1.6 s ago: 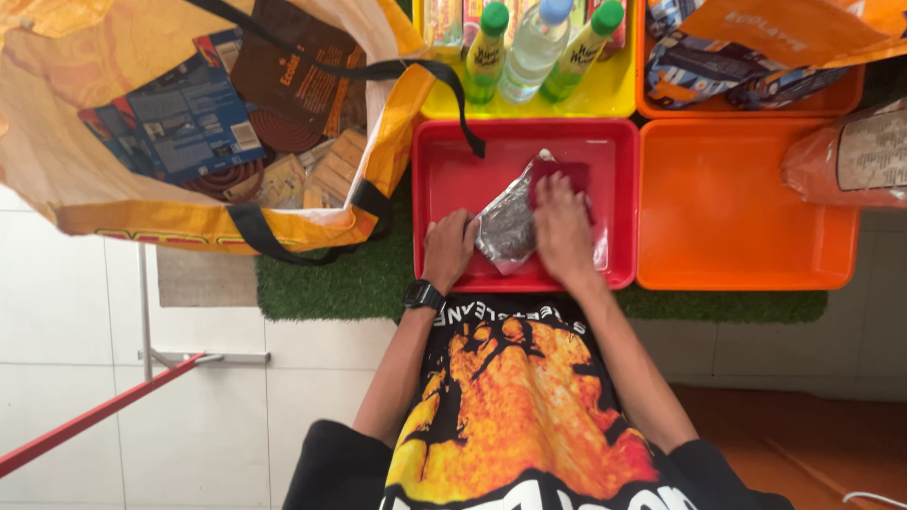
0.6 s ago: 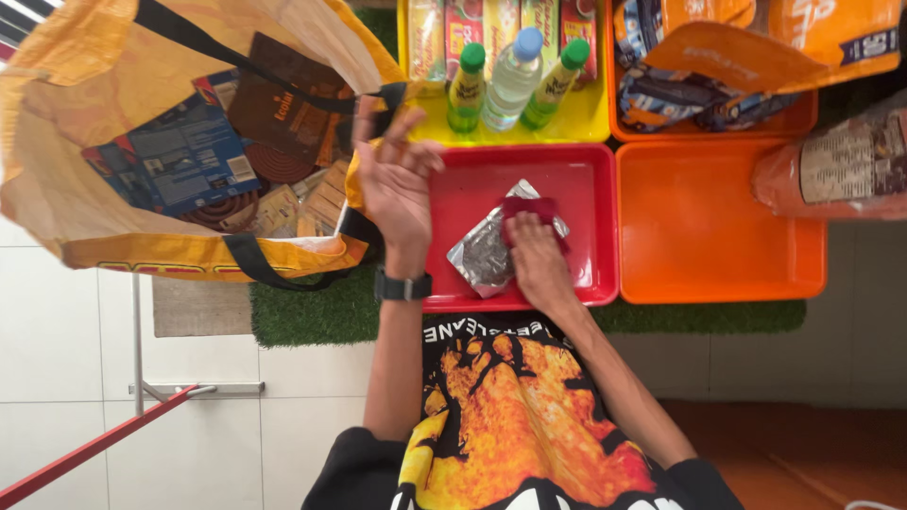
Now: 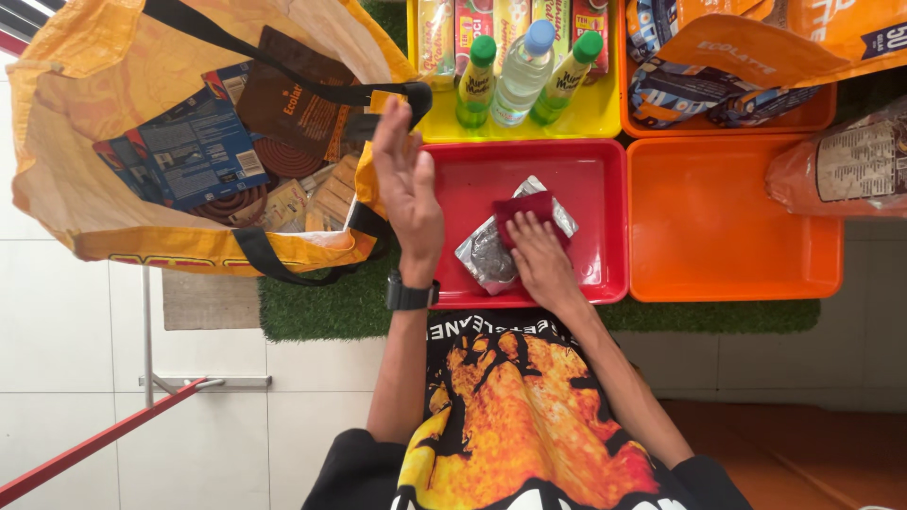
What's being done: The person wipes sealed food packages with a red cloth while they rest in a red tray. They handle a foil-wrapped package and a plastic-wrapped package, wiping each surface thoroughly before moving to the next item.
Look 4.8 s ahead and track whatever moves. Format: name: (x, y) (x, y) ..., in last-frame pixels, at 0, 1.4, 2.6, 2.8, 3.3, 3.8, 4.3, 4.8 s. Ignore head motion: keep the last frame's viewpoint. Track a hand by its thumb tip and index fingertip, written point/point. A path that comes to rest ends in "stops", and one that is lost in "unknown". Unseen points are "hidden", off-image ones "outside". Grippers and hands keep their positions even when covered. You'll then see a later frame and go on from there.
dark red cloth: (526, 220) (548, 179) (538, 185) (501, 217) (543, 188) (554, 188) (521, 203) (495, 230)
left hand: (422, 154)/(400, 110) (472, 249)/(467, 240) (470, 248)/(469, 242) stops
right hand: (514, 248)/(511, 220) (535, 205)/(533, 179) (527, 211)/(527, 182) (501, 244)/(490, 218) (531, 214)/(533, 186) (542, 215)/(545, 187) (518, 231)/(512, 204) (499, 263)/(490, 233)

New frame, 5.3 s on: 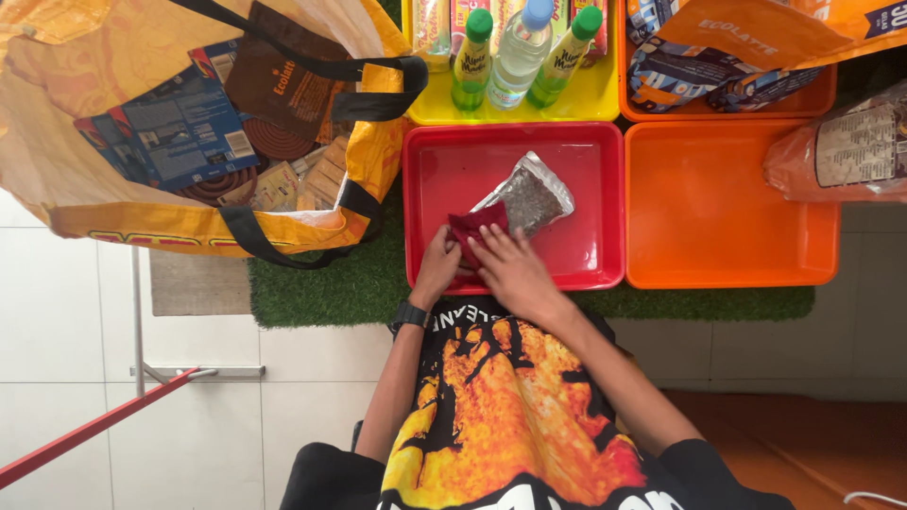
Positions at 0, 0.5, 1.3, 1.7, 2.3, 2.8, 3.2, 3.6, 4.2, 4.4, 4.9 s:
dark red cloth: (478, 229) (493, 214) (482, 209) (521, 198) (535, 183) (549, 178) (468, 224) (554, 164) (554, 162) (502, 208) (546, 184)
left hand: (461, 240)/(464, 231) (461, 234)/(465, 232) (452, 226)/(459, 232) (455, 225)/(462, 233) (456, 224)/(463, 231) (457, 222)/(465, 230) (453, 228)/(463, 219) (457, 222)/(465, 230) stops
right hand: (487, 263)/(477, 233) (498, 247)/(489, 222) (491, 232)/(481, 213) (519, 227)/(518, 201) (530, 210)/(532, 185) (543, 197)/(543, 177) (481, 262)/(469, 228) (541, 192)/(550, 164) (541, 188)/(553, 161) (503, 238)/(500, 204) (541, 213)/(541, 184)

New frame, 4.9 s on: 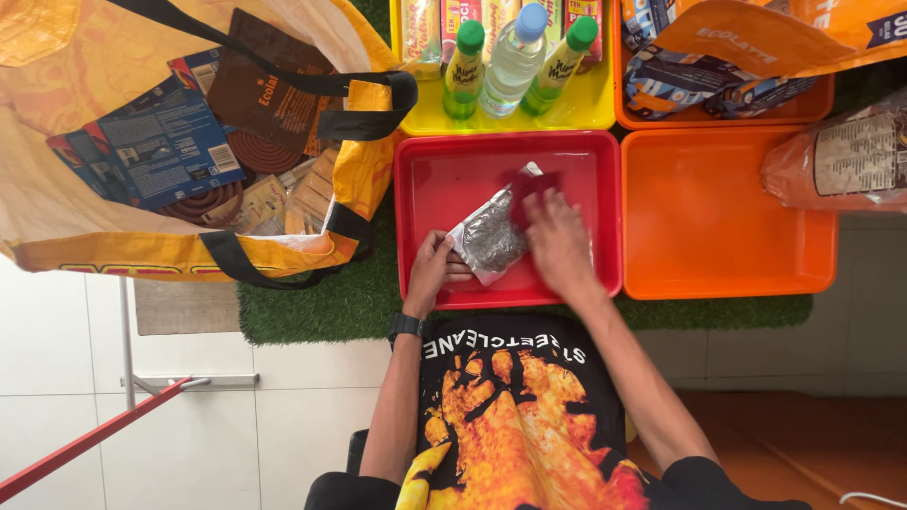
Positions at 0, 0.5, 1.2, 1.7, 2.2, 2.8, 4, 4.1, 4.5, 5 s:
dark red cloth: (536, 198) (562, 179) (546, 204) (524, 176) (516, 234) (523, 242) (498, 173) (495, 186) (500, 241) (502, 219)
silver foil food package: (500, 227) (496, 213) (515, 206) (484, 215) (486, 219) (482, 217) (470, 217) stops
left hand: (447, 238)/(454, 244) (447, 228)/(454, 233) (493, 211)/(477, 208) (486, 235)/(460, 216) (505, 265)/(495, 187) (501, 258)/(491, 187) (489, 264)/(461, 184) (488, 264)/(463, 183) (473, 256)/(464, 182) (486, 261)/(460, 182)
right hand: (531, 227)/(531, 197) (545, 212)/(552, 183) (525, 242)/(545, 208) (504, 206)/(520, 173) (514, 269)/(518, 237) (512, 279)/(512, 245) (478, 205)/(485, 171) (481, 216)/(486, 183) (491, 272)/(492, 237) (486, 253)/(493, 215)

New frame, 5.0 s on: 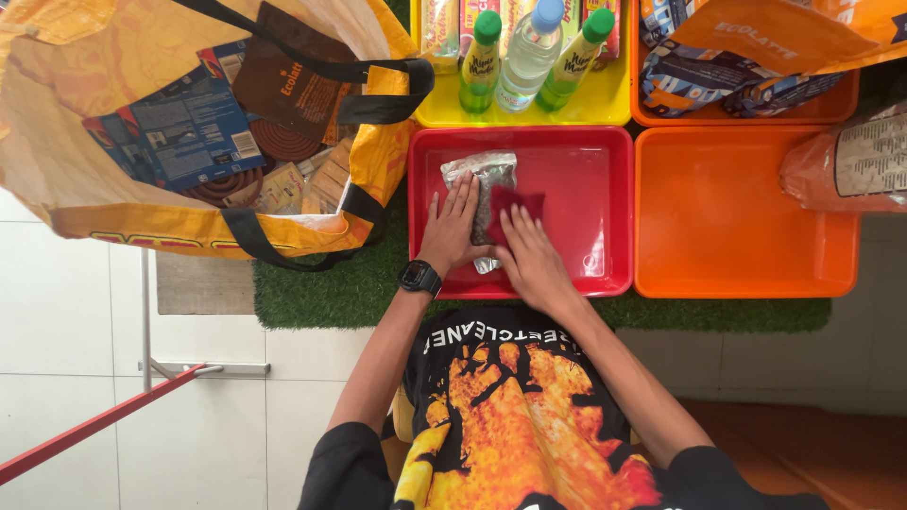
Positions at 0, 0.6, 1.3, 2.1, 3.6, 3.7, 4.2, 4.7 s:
dark red cloth: (514, 214) (509, 186) (504, 181) (502, 177) (510, 185) (512, 167) (526, 235) (518, 219)
left hand: (497, 257)/(475, 177) (502, 258)/(472, 180) (502, 256)/(471, 179) (501, 253)/(474, 181) (505, 258)/(473, 180) (502, 260)/(475, 182) (486, 261)/(477, 182) (469, 251)/(483, 183)
right hand: (498, 247)/(506, 210) (491, 218)/(499, 185) (486, 214)/(495, 178) (482, 210)/(490, 174) (488, 216)/(499, 177) (488, 204)/(500, 166) (505, 270)/(513, 230) (496, 250)/(506, 210)

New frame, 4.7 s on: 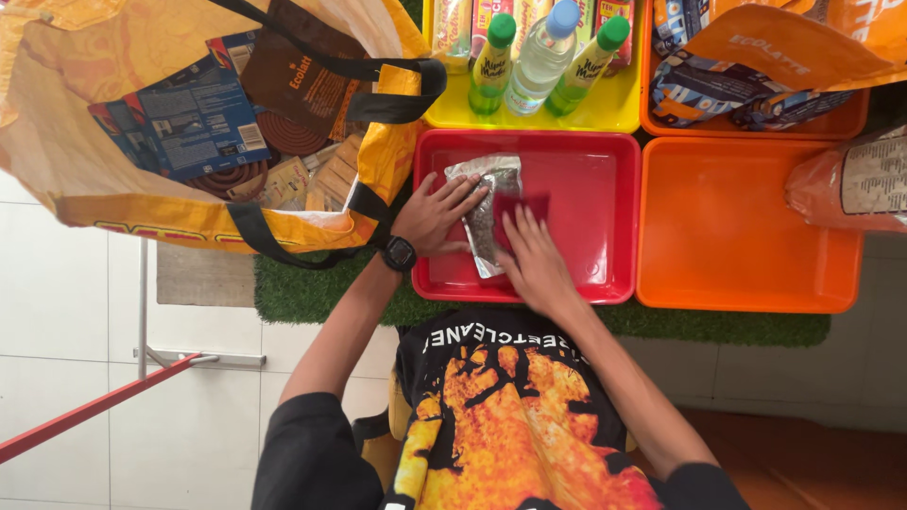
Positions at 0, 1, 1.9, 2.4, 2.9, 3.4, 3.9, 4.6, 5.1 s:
dark red cloth: (522, 224) (526, 251) (522, 236) (510, 201) (511, 199) (521, 250) (498, 186) (488, 190) (506, 251)
left hand: (471, 254)/(487, 187) (477, 245)/(484, 177) (482, 243)/(475, 172) (480, 241)/(474, 172) (480, 243)/(474, 172) (477, 243)/(474, 173) (468, 235)/(465, 169) stops
right hand: (499, 255)/(510, 214) (510, 285)/(514, 246) (502, 270)/(510, 230) (487, 236)/(497, 196) (489, 230)/(498, 192) (501, 286)/(509, 245) (474, 220)/(477, 183) (470, 223)/(469, 193) (494, 289)/(489, 253)

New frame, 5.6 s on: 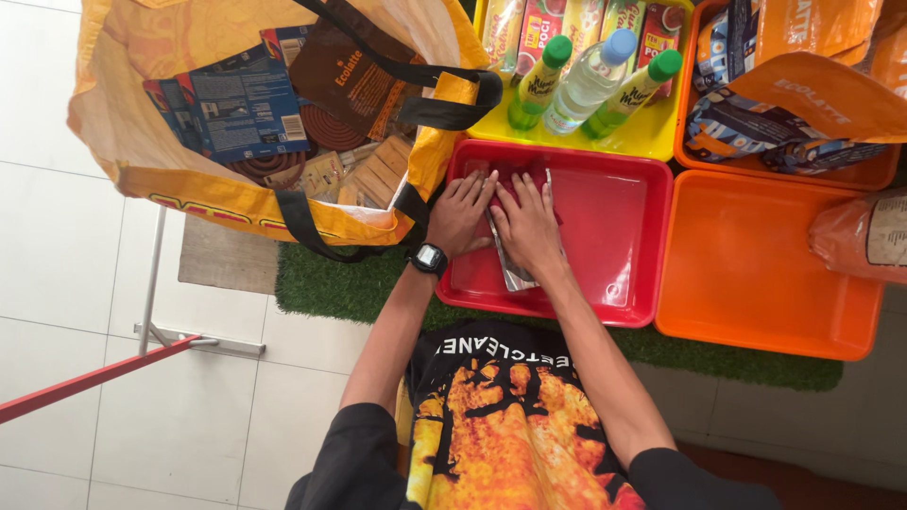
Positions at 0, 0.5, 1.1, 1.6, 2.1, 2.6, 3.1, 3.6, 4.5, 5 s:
dark red cloth: (517, 198) (529, 275) (534, 231) (553, 277) (624, 293) (562, 224) (576, 195) (556, 208) (584, 197) (582, 197)
silver foil food package: (524, 228) (524, 226) (521, 227) (526, 234) (546, 237) (538, 233) (531, 233) stops
left hand: (486, 241)/(493, 172) (489, 244)/(495, 170) (493, 243)/(505, 181) (506, 247)/(532, 222) (545, 209)/(538, 199) (496, 250)/(511, 209) (503, 249)/(501, 208) (487, 239)/(498, 207) stops
right hand: (494, 210)/(499, 182) (512, 307)/(513, 271) (510, 263)/(516, 228) (568, 294)/(562, 275) (644, 287)/(646, 275) (543, 254)/(549, 232) (554, 218)/(561, 194) (531, 249)/(543, 218) (552, 220)/(568, 192) (551, 226)/(564, 197)

